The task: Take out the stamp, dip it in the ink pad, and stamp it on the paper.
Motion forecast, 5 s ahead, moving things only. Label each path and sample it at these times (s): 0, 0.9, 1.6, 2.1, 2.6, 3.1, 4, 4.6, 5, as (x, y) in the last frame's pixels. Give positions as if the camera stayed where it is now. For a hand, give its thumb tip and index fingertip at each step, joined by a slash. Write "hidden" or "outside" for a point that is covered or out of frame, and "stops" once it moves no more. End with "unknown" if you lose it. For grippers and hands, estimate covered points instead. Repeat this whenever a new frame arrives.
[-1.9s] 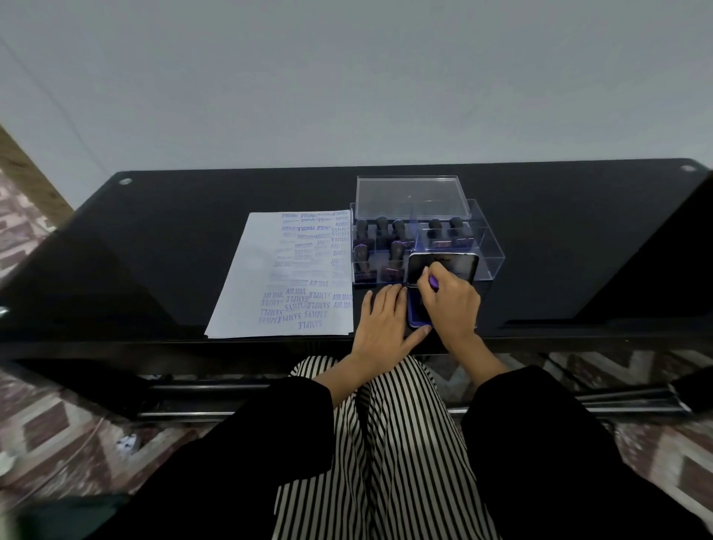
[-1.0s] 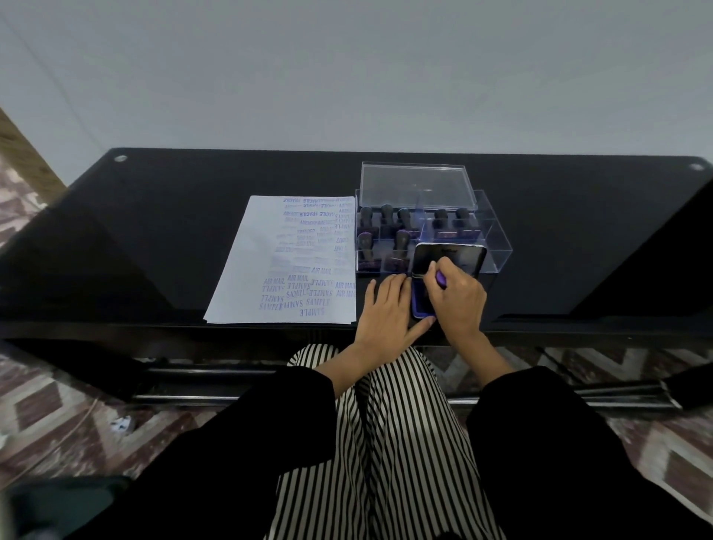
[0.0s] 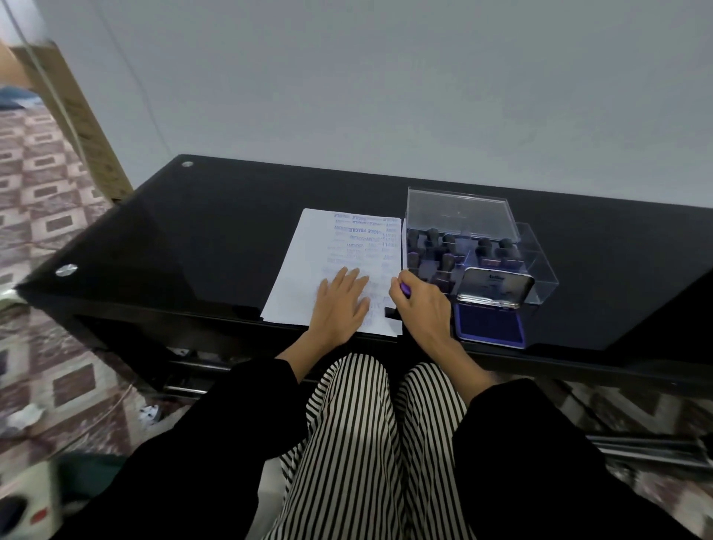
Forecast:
dark rubber stamp with purple-marked handle: (403, 299) (389, 305) (389, 303) (446, 299) (469, 251) (434, 244) (436, 258) hidden hidden
left hand: (364, 294)/(363, 273) (366, 297)/(364, 273) (368, 298)/(365, 274) (368, 297)/(370, 274) (384, 264)/(397, 243) (397, 253)/(407, 230) (397, 255)/(406, 230) (393, 264)/(406, 232) (392, 262)/(406, 231)
right hand: (396, 281)/(405, 298) (383, 287)/(391, 305) (384, 284)/(390, 302) (438, 281)/(443, 297) (458, 238)/(468, 241) (421, 241)/(431, 238) (431, 251)/(443, 243) (416, 248)/(427, 247) (408, 252)/(423, 258)

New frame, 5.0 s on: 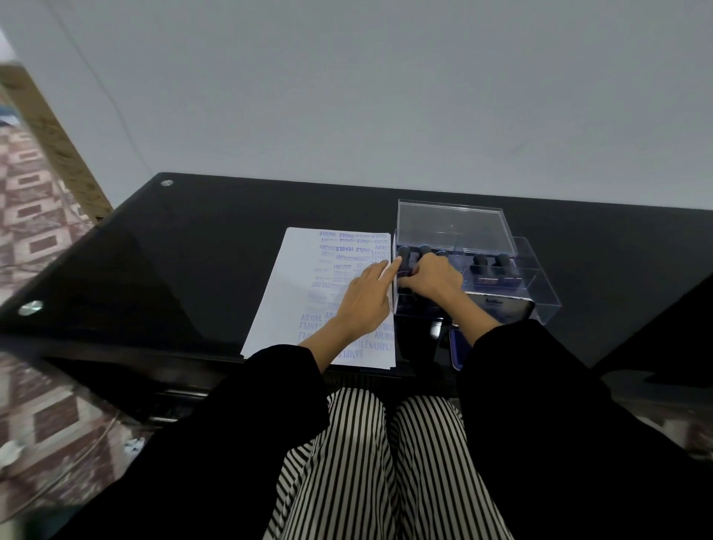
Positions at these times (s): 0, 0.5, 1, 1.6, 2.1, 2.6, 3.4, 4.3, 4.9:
dark rubber stamp with purple-marked handle: (410, 283) (478, 269) (498, 323) (500, 344) (494, 362) (493, 352) (491, 354) (492, 361) (495, 348)
left hand: (381, 287)/(395, 252) (421, 291)/(437, 266) (452, 348)/(459, 319) (476, 378)/(448, 325) (477, 379)/(449, 323) (468, 367)/(447, 324) stops
right hand: (398, 275)/(415, 280) (464, 258)/(475, 254) (489, 326)/(500, 312) (484, 348)/(491, 338) (483, 344)/(487, 351) (482, 335)/(490, 344) (482, 341)/(487, 349) (487, 344)/(487, 355) (483, 335)/(490, 345)

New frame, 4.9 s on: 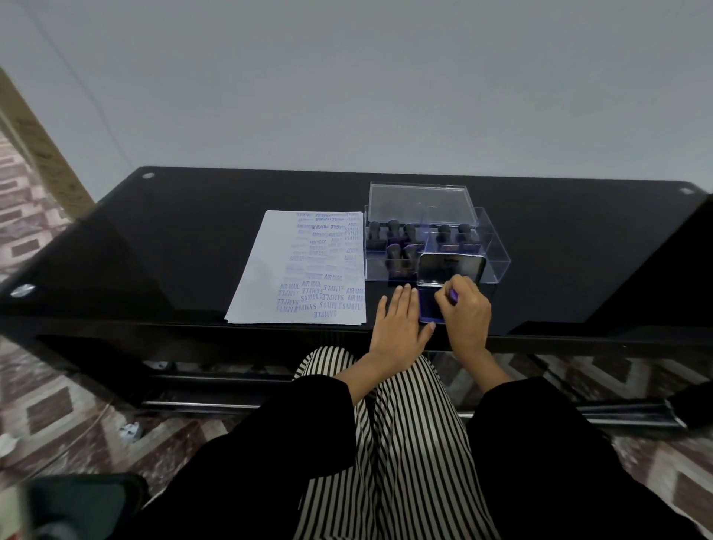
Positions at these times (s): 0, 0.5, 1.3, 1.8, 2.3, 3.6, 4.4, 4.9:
dark rubber stamp with purple-marked handle: (452, 299) (427, 292) (353, 297) (350, 306) (352, 301) (363, 299) (445, 264) (454, 276)
left hand: (431, 318)/(412, 284) (359, 283)/(370, 270) (328, 291)/(328, 270) (328, 292)/(327, 270) (328, 293)/(327, 271) (329, 293)/(328, 270) (349, 275)/(352, 252) (425, 306)/(409, 250)
right hand: (443, 291)/(448, 298) (416, 274)/(419, 291) (341, 284)/(352, 296) (342, 295)/(347, 303) (343, 295)/(350, 299) (353, 285)/(360, 298) (433, 252)/(432, 262) (439, 275)/(446, 277)

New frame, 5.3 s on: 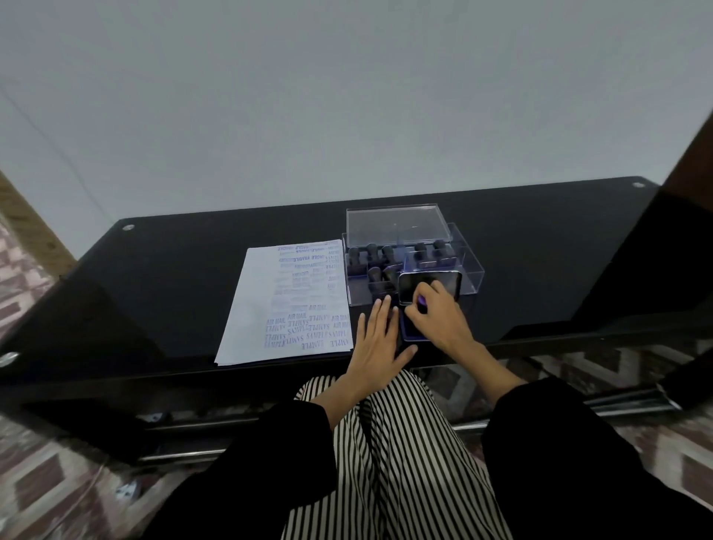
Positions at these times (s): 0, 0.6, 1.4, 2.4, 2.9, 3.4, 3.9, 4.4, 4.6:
dark rubber stamp with purple-marked handle: (422, 308) (423, 327) (421, 328) (423, 322) (422, 314) (363, 288) (286, 323) (280, 335) (280, 337)
left hand: (420, 345)/(396, 303) (414, 340)/(396, 306) (414, 341)/(395, 306) (414, 340)/(395, 307) (413, 338)/(396, 308) (291, 320)/(314, 309) (261, 320)/(263, 301) stops
right hand: (408, 303)/(417, 305) (415, 308)/(416, 317) (415, 309)/(417, 319) (415, 303)/(417, 315) (415, 301)/(418, 310) (350, 272)/(358, 291) (278, 310)/(286, 322) (273, 325)/(280, 336) (274, 327)/(279, 336)

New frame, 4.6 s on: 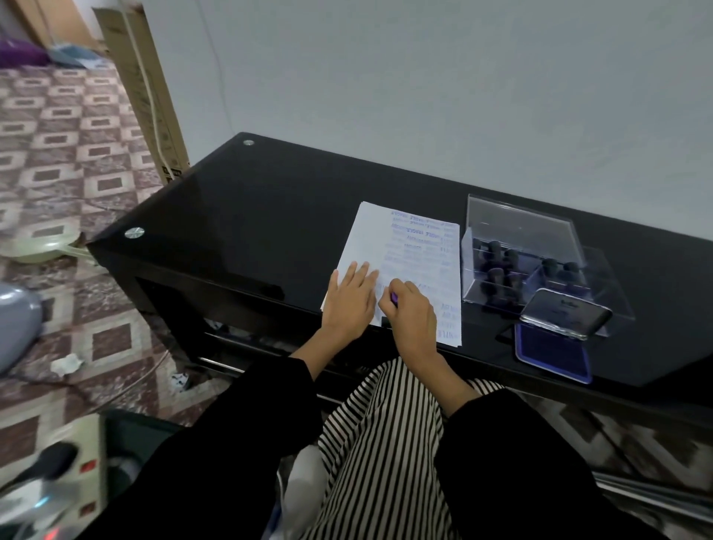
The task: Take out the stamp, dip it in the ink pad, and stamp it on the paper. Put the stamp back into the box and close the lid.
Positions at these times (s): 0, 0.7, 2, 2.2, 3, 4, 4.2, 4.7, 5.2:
dark rubber stamp with purple-marked handle: (392, 306) (394, 312) (490, 298) (513, 275) (487, 266) (476, 272) (473, 277) stops
left hand: (372, 286)/(373, 264) (372, 286)/(373, 263) (371, 286)/(380, 264) (415, 276)/(422, 257) (481, 268)/(474, 244) (483, 270)/(473, 245) (486, 270)/(480, 249) (549, 298)/(559, 276) (553, 297)/(565, 293)
right hand: (388, 293)/(392, 305) (390, 293)/(390, 308) (480, 282)/(483, 299) (505, 264)/(504, 271) (483, 263)/(486, 253) (480, 266)/(481, 265) (504, 263)/(495, 262) (600, 296)/(590, 288) (617, 324)/(599, 306)

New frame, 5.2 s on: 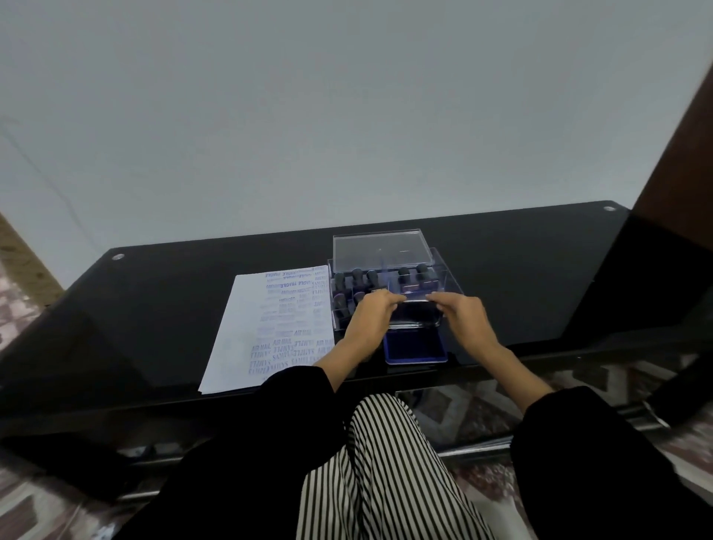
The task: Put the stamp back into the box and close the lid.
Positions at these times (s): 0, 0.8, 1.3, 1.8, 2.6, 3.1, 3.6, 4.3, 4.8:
Artline ink pad with hinged lid: (414, 331) (416, 340) (415, 341) (415, 341) (420, 328) (426, 282) (426, 277) (418, 287) (422, 294)
left hand: (391, 302)/(402, 295) (398, 349)/(406, 336) (404, 353)/(406, 339) (405, 358)/(382, 321) (415, 348)/(395, 316) (417, 300)/(405, 281) (418, 298)/(408, 274) (411, 285)/(412, 281) (414, 294)/(415, 280)
right hand: (443, 305)/(430, 295) (445, 358)/(432, 349) (431, 358)/(431, 347) (419, 357)/(438, 322) (430, 350)/(444, 312) (437, 300)/(451, 265) (437, 291)/(443, 270) (425, 278)/(434, 279) (430, 289)/(428, 283)

